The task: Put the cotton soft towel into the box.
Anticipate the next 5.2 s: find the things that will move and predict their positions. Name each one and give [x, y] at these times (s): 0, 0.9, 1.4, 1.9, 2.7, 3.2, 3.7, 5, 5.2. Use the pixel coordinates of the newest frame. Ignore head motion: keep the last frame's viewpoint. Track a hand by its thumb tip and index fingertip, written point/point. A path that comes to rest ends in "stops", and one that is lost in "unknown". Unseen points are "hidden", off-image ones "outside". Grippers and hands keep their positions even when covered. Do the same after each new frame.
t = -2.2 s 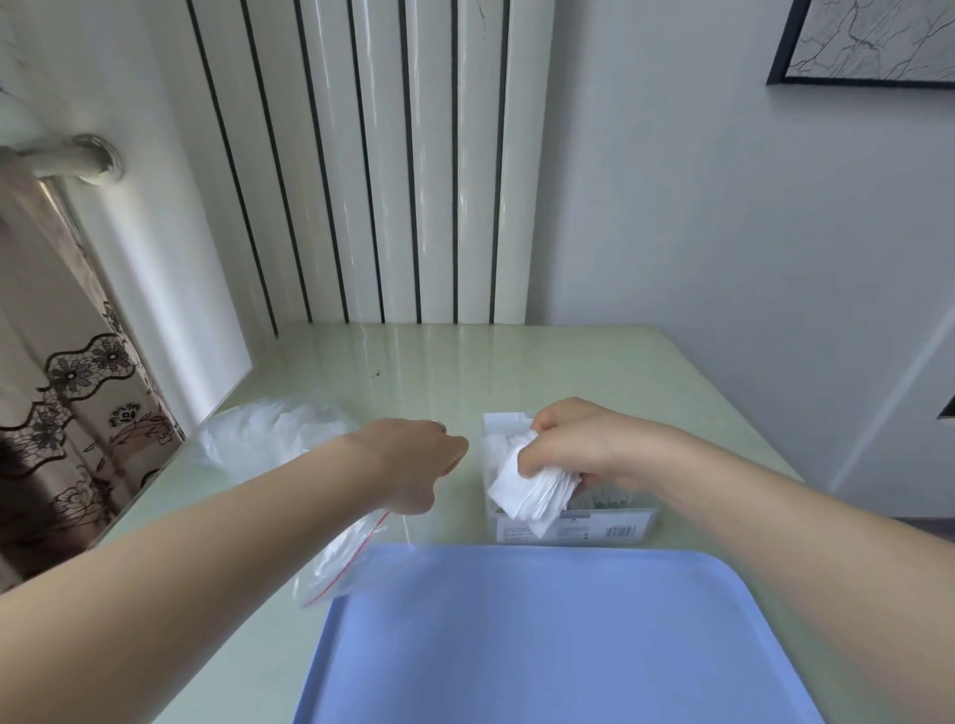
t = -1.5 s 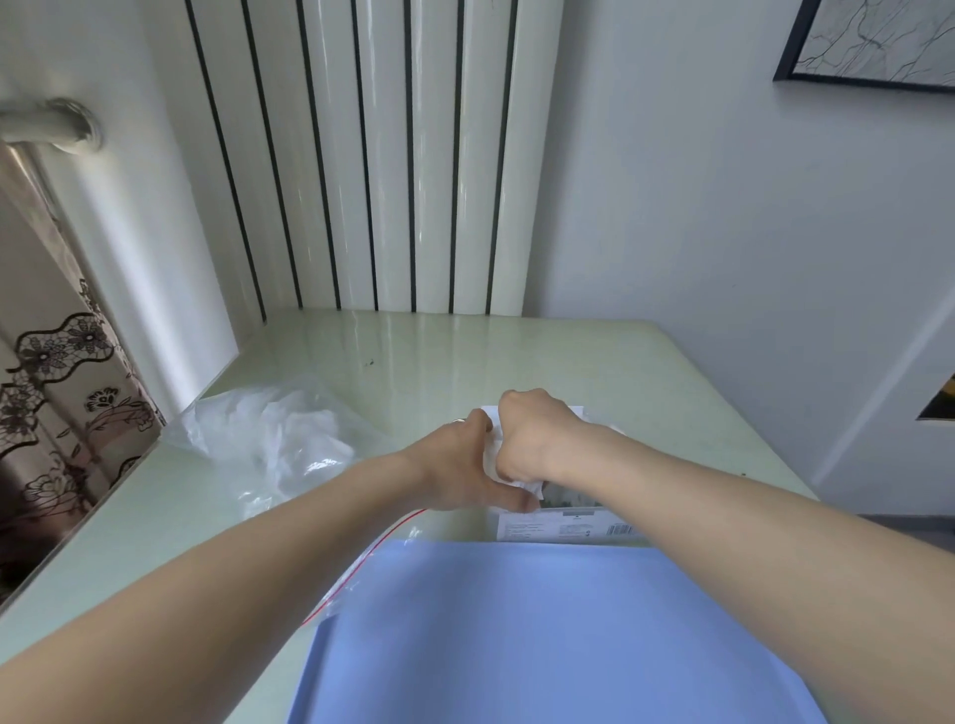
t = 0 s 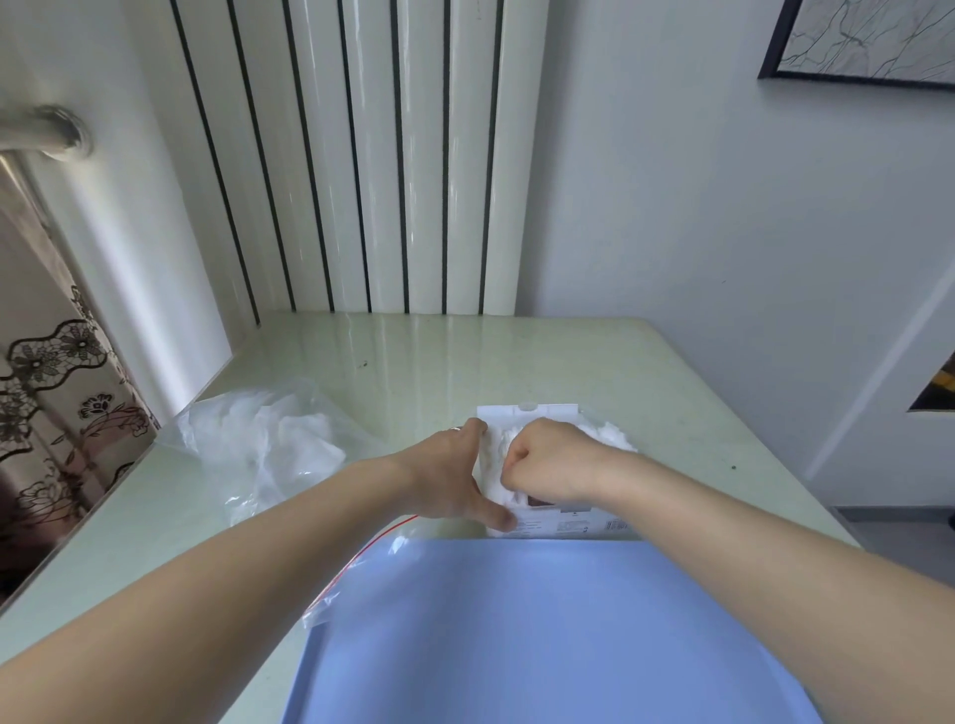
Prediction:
clear zip bag with red seal: [298, 470] [273, 510] [281, 484] [281, 464] [286, 468] [296, 470] [298, 469] [303, 457] [303, 457]
stack of white cotton towels: hidden hidden hidden hidden [299, 442] [305, 444] [307, 469] [524, 477] [537, 464]
left hand: [514, 523]/[487, 443] [257, 438]/[222, 423] [212, 456]/[196, 453] [225, 458]/[195, 441] [218, 448]/[201, 430] [226, 446]/[209, 432] [229, 452]/[225, 444] [454, 459]/[461, 426] [490, 453]/[491, 432]
right hand: [526, 472]/[516, 493] [407, 566]/[359, 566] [332, 530]/[316, 478] [296, 491]/[298, 491] [318, 457]/[316, 453] [305, 462]/[328, 427] [313, 478]/[314, 453] [535, 483]/[500, 453] [560, 478]/[526, 445]

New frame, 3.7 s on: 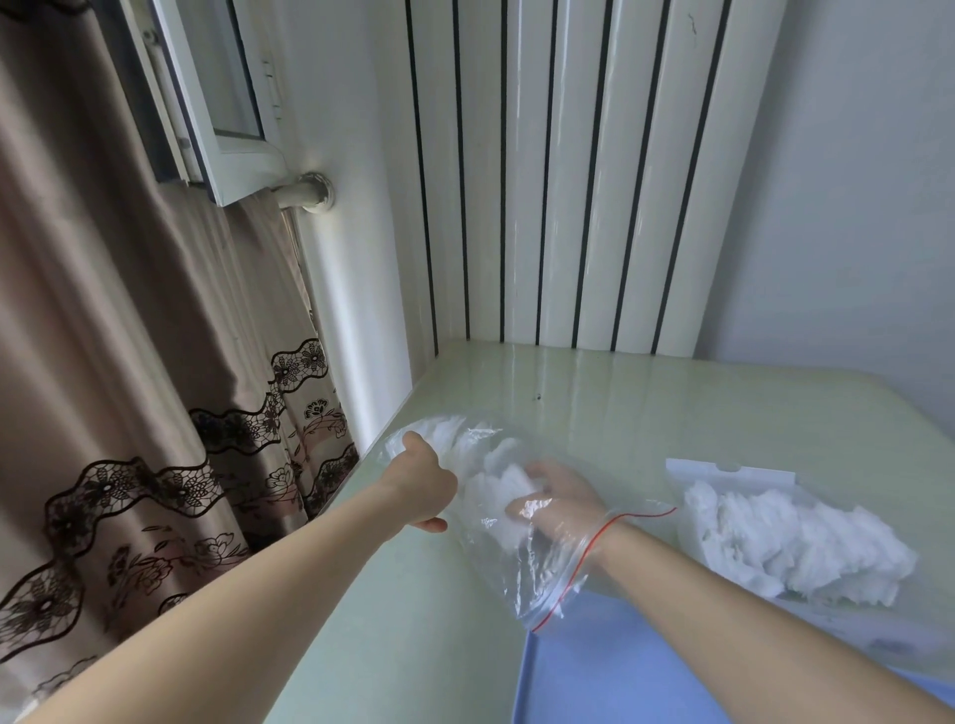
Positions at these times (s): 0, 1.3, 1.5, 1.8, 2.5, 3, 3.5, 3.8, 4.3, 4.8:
clear zip bag with red seal: [500, 500] [537, 504] stops
stack of white cotton towels: [504, 500] [773, 563] [797, 552] [829, 548] [830, 533] [836, 518] [854, 529] [820, 547] [762, 539] [758, 562]
left hand: [438, 472]/[431, 463] [696, 528]/[693, 489] [739, 529]/[734, 503] [720, 507]/[735, 479] [844, 509]/[813, 493] [850, 490]/[836, 468] [840, 478]/[783, 482] [767, 576]/[730, 516] [738, 588]/[738, 562] [742, 589]/[730, 540]
right hand: [510, 510]/[510, 486] [795, 575]/[736, 527] [841, 579]/[768, 523] [886, 580]/[813, 525] [859, 536]/[836, 512] [875, 522]/[839, 509] [868, 508]/[829, 502] [836, 524]/[833, 507] [777, 549]/[777, 522] [761, 564]/[768, 545]

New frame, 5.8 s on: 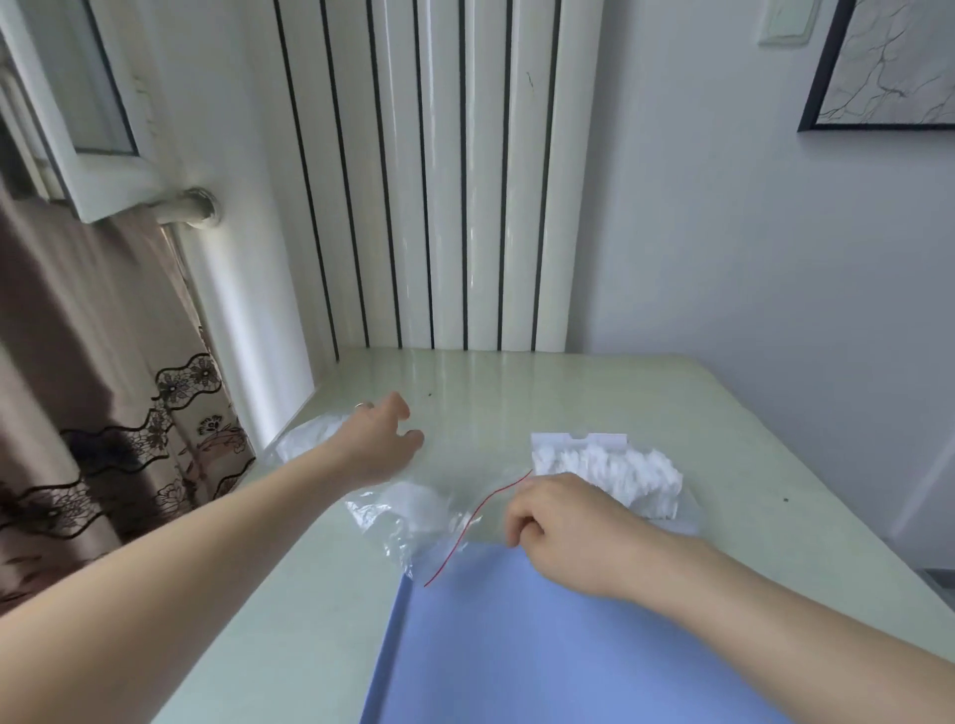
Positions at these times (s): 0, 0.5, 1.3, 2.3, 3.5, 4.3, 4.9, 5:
clear zip bag with red seal: [400, 493] [386, 479] [380, 484] [382, 482] [383, 485] [389, 482] [388, 489] [387, 492]
stack of white cotton towels: [418, 506] [418, 506] [407, 503] [396, 490] [388, 467] [374, 463] [386, 491] [397, 504]
left hand: [417, 429]/[404, 412] [348, 464]/[308, 459] [353, 471]/[342, 490] [352, 471]/[344, 483] [355, 473]/[349, 480] [355, 474]/[349, 470] [356, 478]/[348, 488] [357, 482]/[360, 492]
right hand: [540, 520]/[508, 535] [455, 516]/[416, 496] [432, 515]/[421, 504] [410, 480]/[403, 487] [408, 471]/[405, 467] [380, 475]/[380, 460] [387, 503]/[392, 488] [400, 515]/[397, 500]

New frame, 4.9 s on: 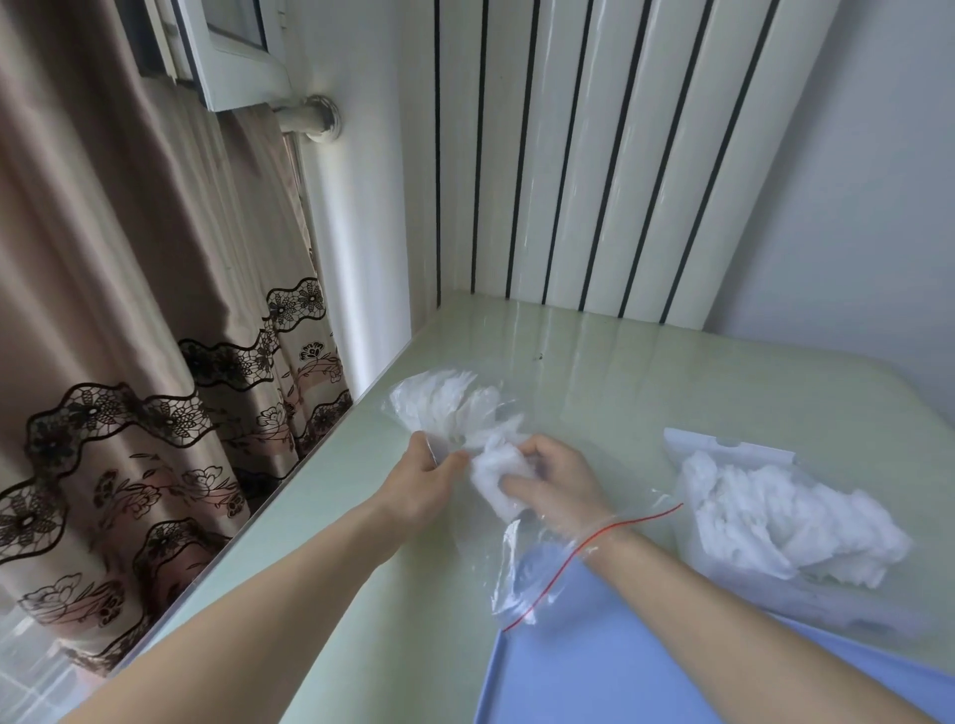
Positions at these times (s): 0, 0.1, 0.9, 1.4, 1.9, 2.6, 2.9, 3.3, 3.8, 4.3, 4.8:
clear zip bag with red seal: [500, 470] [499, 475] [540, 449] stops
stack of white cotton towels: [500, 475] [512, 493] [754, 574] [813, 533] [806, 517] [824, 518] [844, 497] [878, 525] [782, 519] [766, 525] [769, 529]
left hand: [463, 449]/[451, 456] [464, 453]/[466, 465] [729, 483]/[728, 499] [731, 509]/[729, 480] [789, 461]/[783, 491] [826, 487]/[796, 482] [827, 469]/[790, 453] [785, 518]/[800, 483] [763, 575]/[783, 561] [756, 572]/[761, 520] [758, 566]/[754, 481]
right hand: [499, 488]/[503, 469] [513, 505]/[510, 487] [764, 585]/[751, 558] [862, 551]/[831, 529] [827, 513]/[839, 506] [843, 521]/[848, 483] [872, 502]/[839, 501] [899, 509]/[899, 485] [794, 528]/[785, 494] [786, 544]/[791, 541] [819, 537]/[798, 566]

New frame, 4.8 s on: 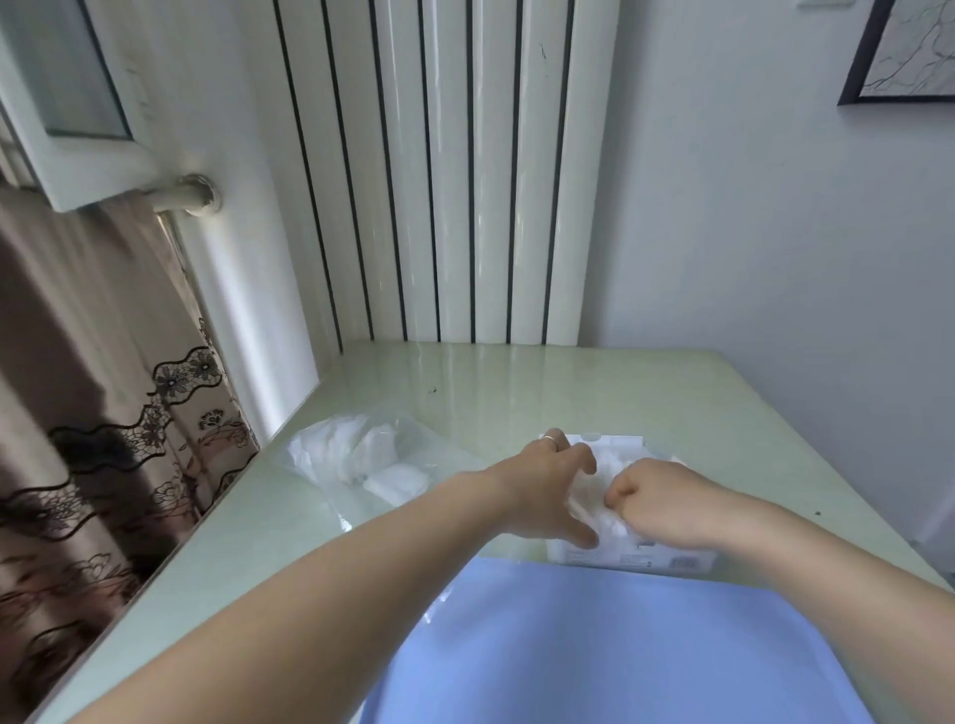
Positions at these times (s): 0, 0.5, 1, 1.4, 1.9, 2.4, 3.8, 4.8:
clear zip bag with red seal: [391, 475] [398, 508] [397, 498] [400, 504] [398, 504] [403, 500] [421, 464] [421, 464]
stack of white cotton towels: [397, 482] [397, 482] [397, 482] [385, 495] [378, 461] [375, 453] [701, 472] [621, 502]
left hand: [594, 532]/[590, 464] [353, 461]/[297, 421] [341, 440]/[294, 427] [342, 444]/[302, 430] [344, 446]/[305, 433] [344, 446]/[308, 434] [636, 488]/[618, 422] [621, 550]/[587, 478]
right hand: [633, 498]/[623, 525] [473, 567]/[425, 540] [410, 469]/[414, 466] [390, 489]/[396, 472] [386, 459]/[382, 460] [382, 457]/[378, 444] [702, 475]/[695, 446] [640, 527]/[634, 496]

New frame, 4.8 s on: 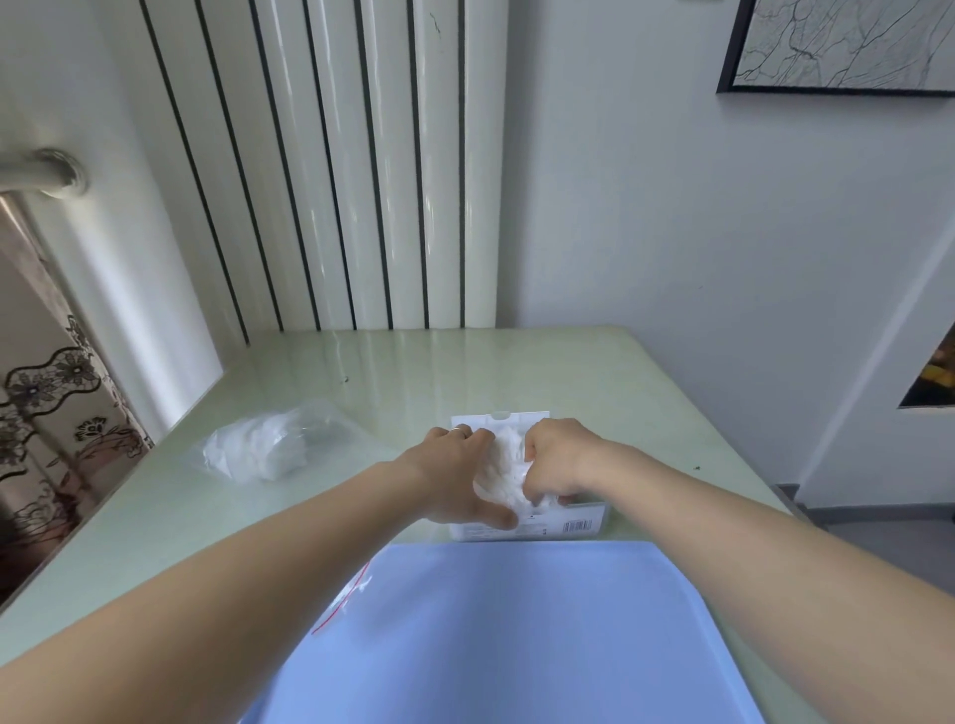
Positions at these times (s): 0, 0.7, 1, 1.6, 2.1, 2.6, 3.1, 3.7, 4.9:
clear zip bag with red seal: [306, 455] [306, 455] [306, 455] [306, 455] [303, 492] [325, 497] [327, 501] [319, 487] [288, 433]
stack of white cotton towels: hidden hidden hidden hidden hidden [289, 435] [280, 450] [326, 506] [469, 418]
left hand: [515, 521]/[487, 455] [514, 519]/[488, 452] [517, 516]/[492, 447] [319, 408]/[297, 383] [227, 425]/[191, 412] [239, 442]/[242, 425] [244, 443]/[243, 427] [235, 447]/[227, 433] [454, 418]/[448, 418]
right hand: [535, 497]/[531, 469] [530, 481]/[544, 475] [532, 474]/[538, 486] [427, 518]/[396, 540] [379, 519]/[308, 487] [301, 455]/[299, 422] [270, 458]/[290, 447] [330, 515]/[322, 520] [495, 399]/[487, 382]

